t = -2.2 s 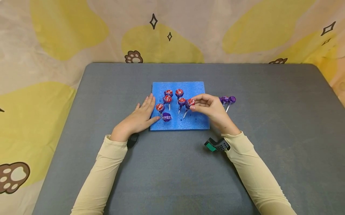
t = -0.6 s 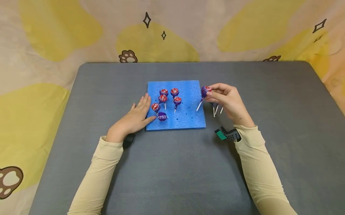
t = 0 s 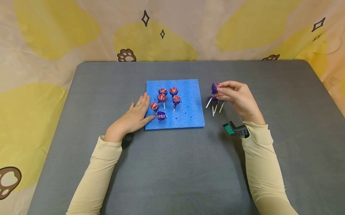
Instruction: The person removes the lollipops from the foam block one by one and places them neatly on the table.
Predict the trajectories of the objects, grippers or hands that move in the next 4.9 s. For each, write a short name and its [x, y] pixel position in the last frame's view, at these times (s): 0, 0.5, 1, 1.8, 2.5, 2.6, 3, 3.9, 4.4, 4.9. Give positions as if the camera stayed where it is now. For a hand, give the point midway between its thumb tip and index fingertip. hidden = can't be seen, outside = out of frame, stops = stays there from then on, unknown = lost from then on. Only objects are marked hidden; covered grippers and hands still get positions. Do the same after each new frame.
purple and red wrapped lollipop: [215, 90] [226, 93] [232, 96] [233, 101] stops
right hand: [215, 88] [227, 91] [234, 95] [235, 99] [235, 98] [235, 98] [234, 98] [237, 98] [237, 89] [215, 89]

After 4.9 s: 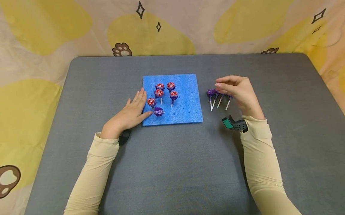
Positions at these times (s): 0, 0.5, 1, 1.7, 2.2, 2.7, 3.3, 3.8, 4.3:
purple and red wrapped lollipop: [174, 96] [174, 96] [174, 96] [173, 96] [173, 96] [173, 96] [174, 96] [177, 93] [180, 92]
right hand: [213, 84] [192, 90] [177, 93] [173, 96] [173, 96] [173, 95] [173, 95] [176, 92] [179, 90]

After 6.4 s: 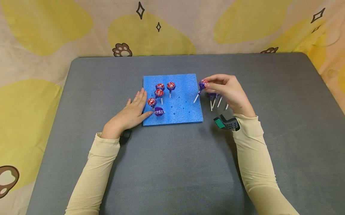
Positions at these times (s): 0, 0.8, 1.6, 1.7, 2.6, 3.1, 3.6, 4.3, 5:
purple and red wrapped lollipop: [203, 86] [209, 86] [218, 86] [219, 86] [242, 94] [240, 97] stops
right hand: [202, 83] [209, 83] [218, 82] [219, 83] [243, 91] [243, 94] [242, 94] [243, 94] [238, 95]

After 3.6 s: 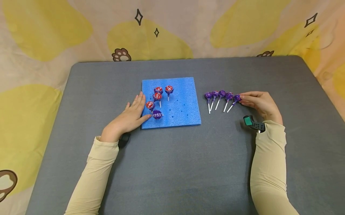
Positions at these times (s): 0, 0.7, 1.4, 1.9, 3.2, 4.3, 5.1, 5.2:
right hand: [239, 96] [240, 97] [236, 98] [239, 98] [194, 80] [171, 89] [168, 90] [168, 90]

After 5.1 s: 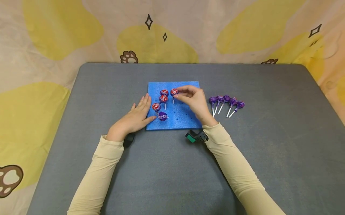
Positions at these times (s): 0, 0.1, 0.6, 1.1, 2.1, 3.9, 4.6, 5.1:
purple and red wrapped lollipop: [174, 93] [174, 93] [174, 94] [175, 93] [175, 93] [182, 89] [186, 87] [199, 92]
right hand: [173, 93] [173, 93] [174, 93] [174, 92] [175, 92] [182, 88] [186, 87] [198, 91]

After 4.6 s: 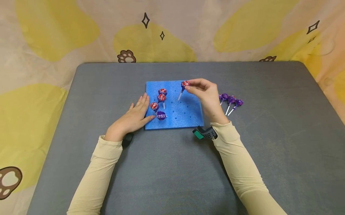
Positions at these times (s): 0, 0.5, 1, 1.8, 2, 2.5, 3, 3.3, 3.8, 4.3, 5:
purple and red wrapped lollipop: [184, 86] [197, 91] [208, 94] [216, 106] [216, 110] [215, 111] [214, 113] stops
right hand: [184, 85] [197, 89] [208, 92] [217, 104] [216, 107] [215, 109] [214, 111] [215, 111] [217, 112] [214, 113] [218, 113]

